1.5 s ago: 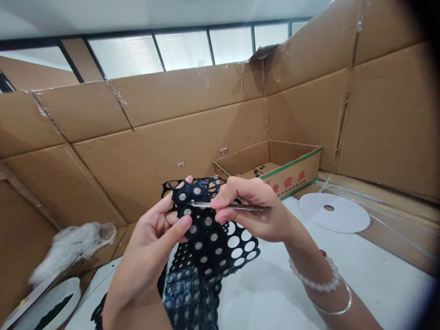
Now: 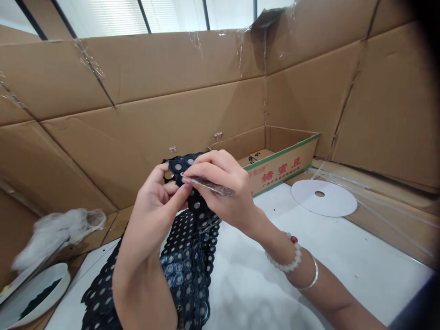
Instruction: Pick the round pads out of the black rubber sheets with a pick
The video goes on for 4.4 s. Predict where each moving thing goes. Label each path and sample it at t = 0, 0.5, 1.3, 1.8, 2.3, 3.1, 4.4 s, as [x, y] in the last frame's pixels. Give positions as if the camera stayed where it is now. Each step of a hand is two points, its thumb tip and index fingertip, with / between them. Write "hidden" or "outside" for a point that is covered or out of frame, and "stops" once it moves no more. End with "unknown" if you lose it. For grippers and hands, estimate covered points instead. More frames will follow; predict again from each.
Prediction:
black perforated rubber sheet: [196, 200] [211, 209] [193, 201] [188, 200] [186, 201] [203, 203] [181, 204]
flat metal pick: [208, 185] [230, 169] [264, 137] [209, 182] [206, 187] [243, 149] [216, 196]
small black round pad: hidden [194, 170] [254, 148] hidden hidden hidden hidden
small black round pad: hidden hidden hidden hidden [184, 177] [205, 160] hidden
left hand: [199, 185]/[188, 170] [209, 185]/[200, 175] [172, 185]/[160, 155] [185, 174]/[163, 151] [189, 174]/[166, 146] [200, 187]/[189, 158] [182, 187]/[161, 152]
right hand: [189, 174]/[186, 181] [214, 168]/[204, 177] [260, 133]/[264, 138] [190, 182]/[189, 188] [197, 180]/[189, 191] [219, 151]/[218, 156] [195, 181]/[188, 190]

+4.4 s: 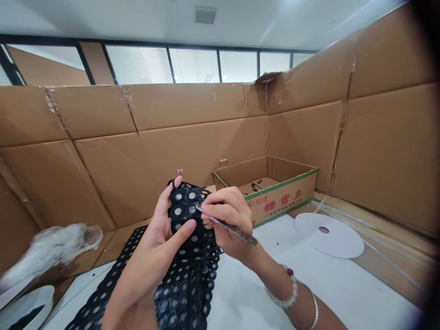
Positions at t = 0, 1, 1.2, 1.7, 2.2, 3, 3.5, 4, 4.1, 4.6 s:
black perforated rubber sheet: [192, 229] [213, 220] [216, 233] [203, 227] [197, 233] [208, 229] [232, 240] [238, 234] [240, 233] [225, 229]
flat metal pick: [225, 225] [243, 175] [275, 166] [251, 173] [230, 227] [227, 219] [253, 210] [269, 166] [266, 165] [271, 159]
small black round pad: [192, 210] [218, 190] [253, 167] hidden hidden hidden hidden hidden hidden hidden
small black round pad: hidden hidden hidden hidden hidden hidden [224, 194] [238, 183] [240, 181] hidden
left hand: [195, 213]/[179, 179] [215, 219]/[201, 188] [216, 226]/[206, 192] [190, 213]/[186, 190] [195, 211]/[186, 188] [208, 208]/[195, 180] [231, 210]/[214, 184] [237, 214]/[228, 197] [240, 215]/[232, 198] [215, 210]/[199, 183]
right hand: [207, 209]/[202, 217] [227, 175]/[228, 182] [264, 159]/[258, 167] [232, 175]/[230, 175] [208, 224]/[209, 232] [208, 211]/[206, 218] [228, 199]/[228, 205] [247, 168]/[247, 174] [256, 160]/[254, 168] [257, 159]/[256, 164]

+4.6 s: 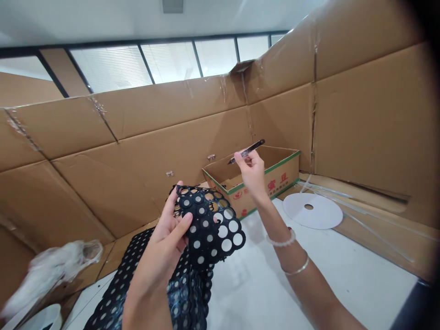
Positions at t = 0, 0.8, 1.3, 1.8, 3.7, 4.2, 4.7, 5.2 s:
black perforated rubber sheet: [208, 225] [192, 235] [189, 236] [187, 237] [161, 242] [177, 237] [174, 244] hidden
flat metal pick: [247, 151] [209, 219] [207, 229] [197, 223] [261, 159] [205, 209] [199, 229] [194, 226]
left hand: [194, 210]/[180, 185] [183, 218]/[168, 193] [181, 220]/[161, 196] [182, 218]/[156, 194] [134, 245]/[120, 210] [166, 226]/[146, 202] [173, 223]/[147, 197] unknown
right hand: [235, 153]/[235, 158] [187, 221]/[195, 227] [188, 227]/[188, 236] [180, 221]/[183, 231] [251, 152]/[251, 156] [186, 211]/[181, 216] [176, 223]/[171, 233] [177, 217]/[175, 227]

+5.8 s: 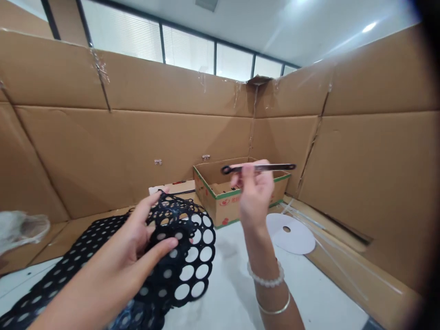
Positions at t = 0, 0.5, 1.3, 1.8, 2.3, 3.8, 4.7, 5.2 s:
black perforated rubber sheet: hidden [177, 236] [174, 228] [193, 220] [199, 229] [158, 196] [181, 207] [180, 231]
flat metal pick: [263, 168] [241, 167] [198, 223] [220, 219] [239, 244] [190, 225] [211, 184] [255, 167]
right hand: [250, 163]/[247, 173] [230, 167]/[227, 171] [180, 212]/[172, 222] [196, 203]/[191, 214] [214, 219]/[201, 219] [173, 212]/[163, 211] [197, 179]/[191, 187] [241, 162]/[238, 166]

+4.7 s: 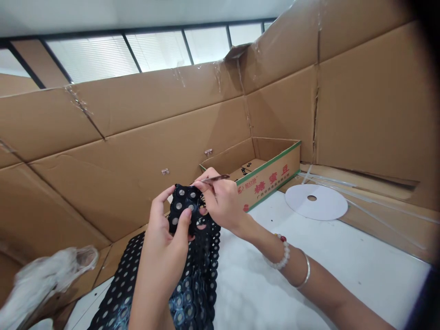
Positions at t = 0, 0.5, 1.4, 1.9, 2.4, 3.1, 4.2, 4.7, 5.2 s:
black perforated rubber sheet: [191, 211] [196, 234] [202, 234] [208, 220] [186, 204] [195, 199] [217, 215] [179, 219] [146, 221]
flat metal pick: [214, 180] [257, 146] [230, 190] [241, 187] [217, 240] [225, 245] [249, 189] [243, 167] [239, 155]
left hand: [194, 204]/[176, 188] [194, 214]/[190, 213] [187, 208]/[194, 193] [198, 213]/[191, 187] [197, 214]/[167, 178] [206, 209]/[171, 174] [216, 219]/[206, 180] [173, 229]/[162, 195] [143, 218]/[129, 195]
right hand: [197, 179]/[195, 188] [241, 147]/[239, 151] [197, 197]/[201, 198] [206, 207]/[213, 204] [193, 221]/[193, 234] [199, 216]/[193, 229] [230, 186]/[227, 191] unknown

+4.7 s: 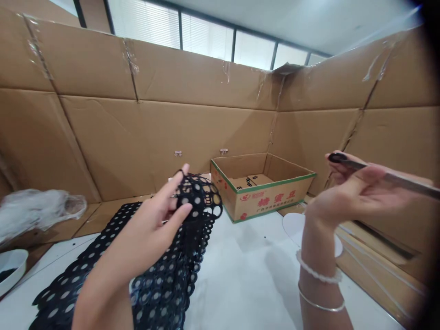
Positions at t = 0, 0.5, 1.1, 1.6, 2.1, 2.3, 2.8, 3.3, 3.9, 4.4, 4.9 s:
black perforated rubber sheet: [197, 198] [178, 188] [196, 187] [193, 189] [207, 194] [215, 194] [231, 209] [187, 201] [208, 195] [204, 193] [200, 193]
flat metal pick: [279, 173] [271, 161] [239, 212] [226, 215] [240, 196] [259, 209] [290, 166] [265, 166] [274, 194] [261, 224] [236, 225]
left hand: [192, 205]/[187, 170] [180, 183]/[168, 157] [203, 188]/[188, 161] [205, 188]/[193, 161] [216, 193]/[209, 169] [227, 194]/[213, 165] [237, 206]/[229, 173] [201, 198]/[173, 167] [218, 203]/[199, 165] [212, 205]/[193, 160] [212, 203]/[184, 159]

